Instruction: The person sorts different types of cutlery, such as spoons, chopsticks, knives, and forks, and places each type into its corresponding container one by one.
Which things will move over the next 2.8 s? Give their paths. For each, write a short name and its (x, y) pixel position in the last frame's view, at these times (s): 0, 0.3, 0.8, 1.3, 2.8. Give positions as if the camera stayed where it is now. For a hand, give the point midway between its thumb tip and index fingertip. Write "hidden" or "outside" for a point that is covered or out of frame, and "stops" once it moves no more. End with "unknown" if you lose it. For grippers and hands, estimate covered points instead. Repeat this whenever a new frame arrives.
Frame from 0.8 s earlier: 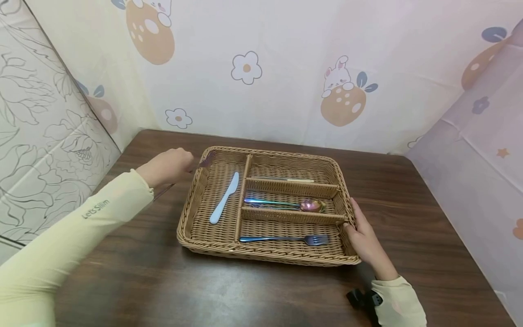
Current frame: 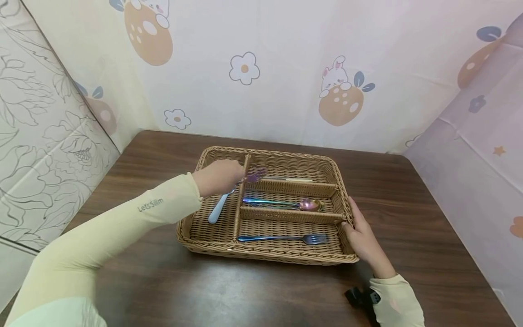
purple metal fork: (228, 186) (248, 190) (279, 204) (291, 216) hidden
left hand: (243, 184) (264, 192) (298, 206) (315, 212) unknown

